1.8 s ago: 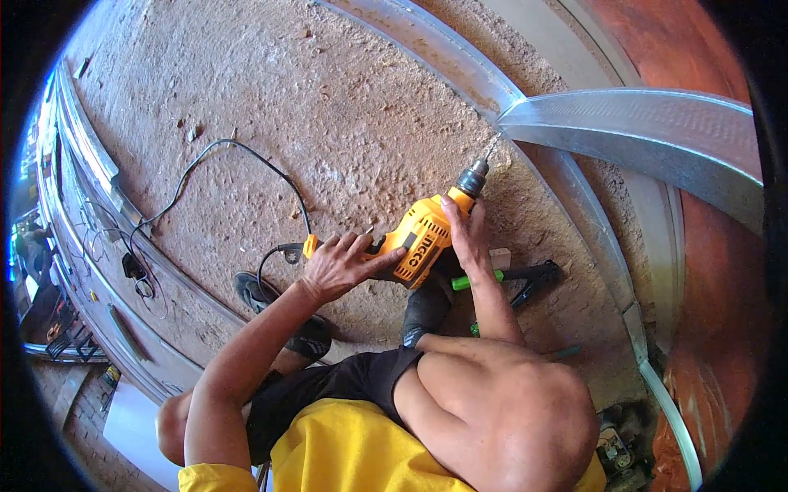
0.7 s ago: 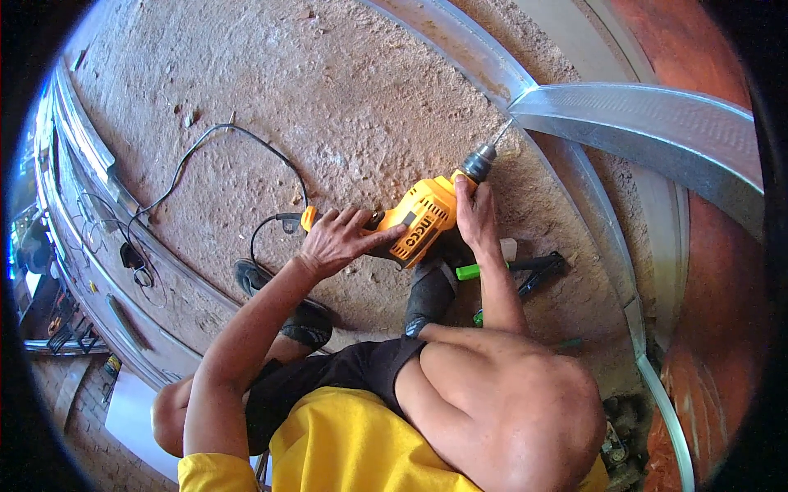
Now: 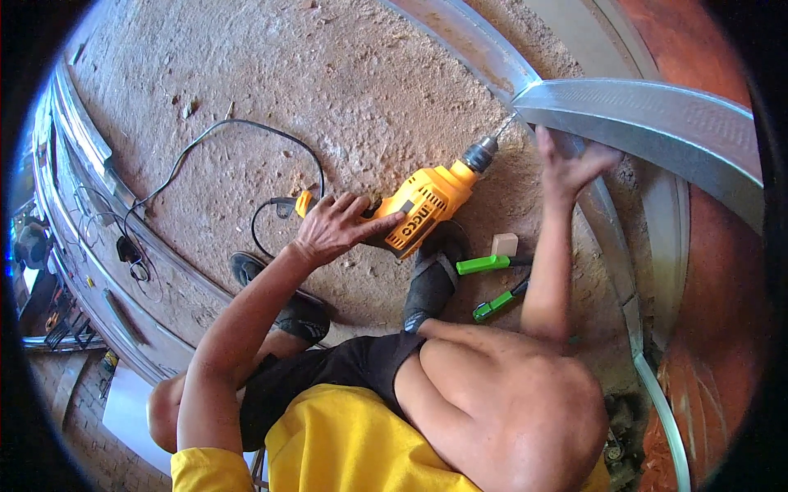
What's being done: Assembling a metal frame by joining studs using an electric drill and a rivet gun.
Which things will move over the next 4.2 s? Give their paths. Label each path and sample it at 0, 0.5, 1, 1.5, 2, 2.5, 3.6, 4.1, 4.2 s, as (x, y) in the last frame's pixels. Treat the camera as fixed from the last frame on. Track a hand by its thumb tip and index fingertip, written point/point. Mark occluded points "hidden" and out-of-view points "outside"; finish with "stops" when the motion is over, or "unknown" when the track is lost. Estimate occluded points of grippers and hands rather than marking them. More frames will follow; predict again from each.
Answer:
yellow corded electric drill: (419, 208) (420, 208) (415, 210) (418, 209) (421, 206) (417, 207) (381, 201) stops
small wooden block: (505, 245) (505, 245) (505, 245) (503, 241) (554, 202) hidden hidden (558, 118) (557, 117)
left hand: (363, 227)/(403, 216) (365, 226)/(406, 215) (364, 225)/(405, 215) (361, 224)/(404, 213) (360, 222)/(401, 213) (357, 224)/(395, 211) (492, 164)/(527, 78) (604, 143)/(612, 116) (607, 139)/(610, 118)
right hand: (540, 126)/(580, 113) (545, 88)/(575, 77) (546, 88)/(570, 78) (487, 244)/(515, 228) (568, 199)/(574, 190) (553, 114)/(574, 107) (560, 119)/(562, 114) (553, 120)/(558, 109) (552, 117)/(557, 108)

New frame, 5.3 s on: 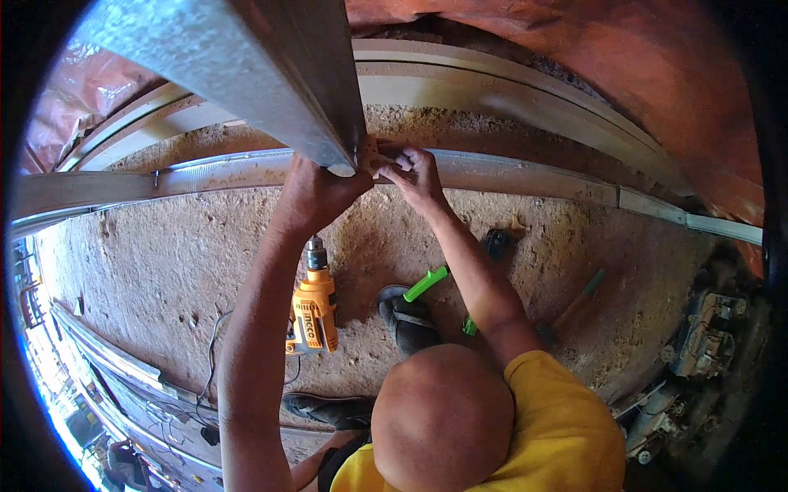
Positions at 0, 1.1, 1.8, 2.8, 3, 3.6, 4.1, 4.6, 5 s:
small wooden block: (371, 155) (373, 163) (369, 166) (358, 161) (361, 159) (370, 159) (359, 159) (387, 164) (390, 168)
left hand: (372, 174)/(367, 152) (376, 170)/(360, 155) (363, 174)/(359, 159) (368, 163)/(361, 156) (366, 175)/(363, 159) (372, 173)/(360, 154) (371, 173)/(361, 156) (375, 172)/(363, 150) (378, 174)/(364, 118)
right hand: (379, 167)/(379, 150) (377, 164)/(380, 154) (378, 158)/(377, 152) (369, 171)/(368, 161) (361, 163)/(366, 160) (364, 170)/(363, 157) (360, 168)/(366, 155) (382, 184)/(390, 137) (376, 185)/(377, 144)

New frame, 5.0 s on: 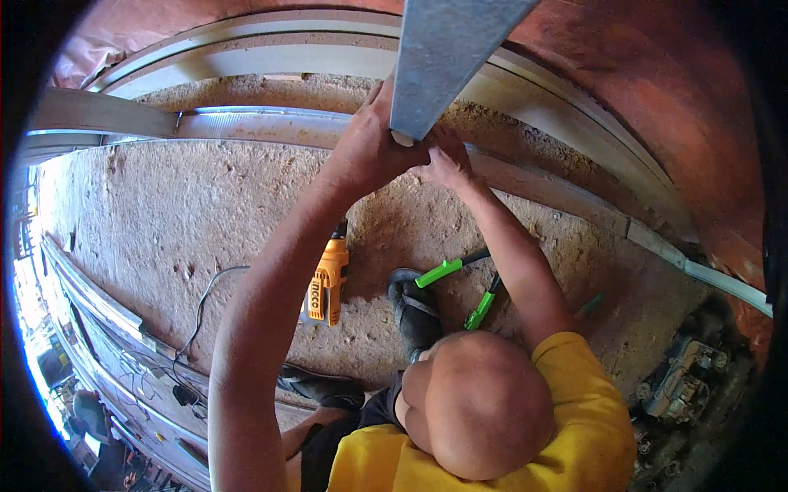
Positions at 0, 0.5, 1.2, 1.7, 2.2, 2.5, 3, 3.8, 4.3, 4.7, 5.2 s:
yellow corded electric drill: (326, 283) (325, 280) (334, 292) (369, 280) (369, 278) (368, 278) (340, 307) (354, 279) stops
left hand: (425, 152)/(423, 96) (325, 287)/(318, 240) (304, 333)/(321, 312) (332, 313)/(354, 292) (334, 307)/(354, 286) (334, 312)/(351, 290) (351, 357)/(330, 331) (349, 306)/(361, 303) (351, 303)/(366, 300) stops
right hand: (405, 168)/(415, 127) (412, 175)/(424, 136) (331, 253)/(341, 246) (375, 229)/(383, 232) (375, 229)/(383, 234) (376, 242)/(381, 236) (349, 257)/(344, 250) (346, 247)/(356, 232) stops

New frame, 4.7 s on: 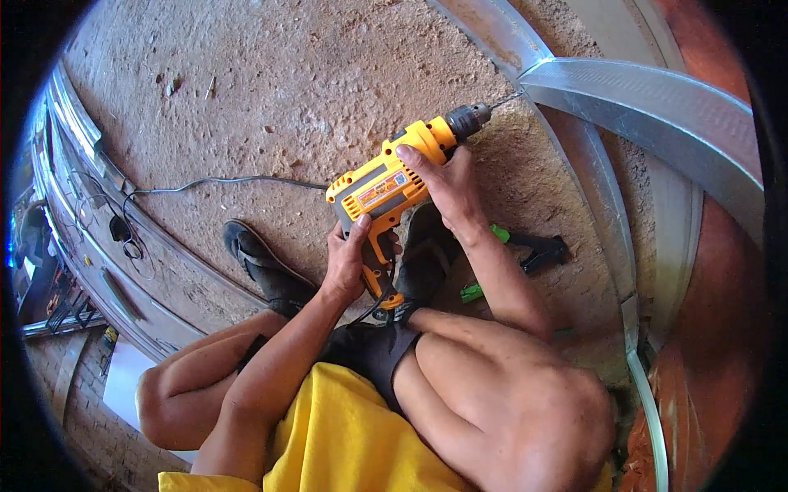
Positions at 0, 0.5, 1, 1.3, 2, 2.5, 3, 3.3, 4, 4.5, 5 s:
yellow corded electric drill: (384, 186) (385, 184) (387, 180) (385, 178) (385, 183) (396, 187) (396, 191) (400, 190) (402, 190) stops
left hand: (365, 215)/(378, 214) (368, 213)/(381, 212) (374, 214)/(383, 210) (387, 221)/(385, 211) (391, 227)/(387, 215) (398, 231)/(398, 223) (399, 233)/(398, 225) (400, 234)/(399, 226) (403, 235)/(403, 228) (403, 235)/(403, 227) (408, 231)/(409, 224)
right hand: (402, 150)/(411, 141) (405, 150)/(415, 138) (561, 134)/(609, 133) (556, 69)/(601, 56) (555, 91)/(571, 88) (550, 93)/(559, 91) (549, 89)/(556, 87) (546, 94)/(562, 87) (546, 89)/(551, 94) stops

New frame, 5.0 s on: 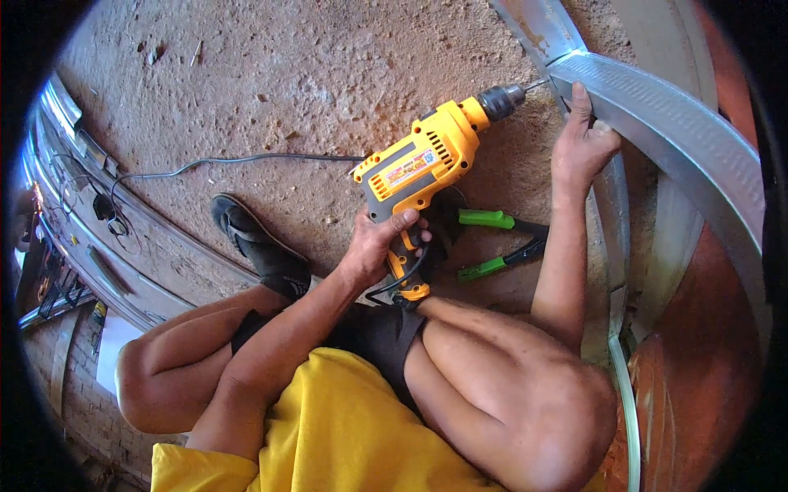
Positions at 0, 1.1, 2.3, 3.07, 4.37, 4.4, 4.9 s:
yellow corded electric drill: (415, 162) (412, 161) (321, 145) hidden (394, 154) (395, 153) (405, 155)
left hand: (417, 214)/(416, 204) (409, 214)/(410, 200) (328, 197)/(336, 183) unknown
right hand: (577, 87)/(582, 91) (581, 81)/(579, 89) (581, 85)/(590, 83) (582, 89)/(588, 86) (578, 71)/(616, 69) (575, 65)/(611, 63) (581, 84)/(594, 83)

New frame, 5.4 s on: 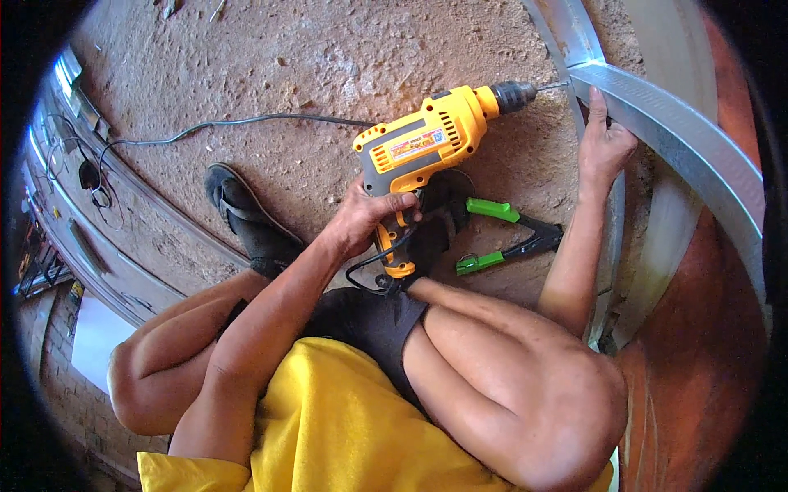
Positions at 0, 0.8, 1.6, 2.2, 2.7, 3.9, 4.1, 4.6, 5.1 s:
yellow corded electric drill: (417, 141) (420, 142) (394, 141) (366, 128) (264, 75) (240, 56) (247, 49) stops
left hand: (416, 199)/(412, 182) (420, 202)/(416, 185) (390, 197)/(391, 181) (363, 187)/(367, 170) (273, 125)/(285, 110) (244, 97)/(225, 95) (263, 87)/(217, 65) (381, 61)/(395, 16) (171, 58)/(171, 43)
right hand: (596, 89)/(602, 90) (597, 93)/(600, 94) (595, 91)/(600, 91) (591, 110)/(597, 103) (590, 104)/(592, 93) (585, 138)/(598, 121) (572, 131)/(591, 114) (572, 100)/(565, 92) (576, 99)/(586, 93)

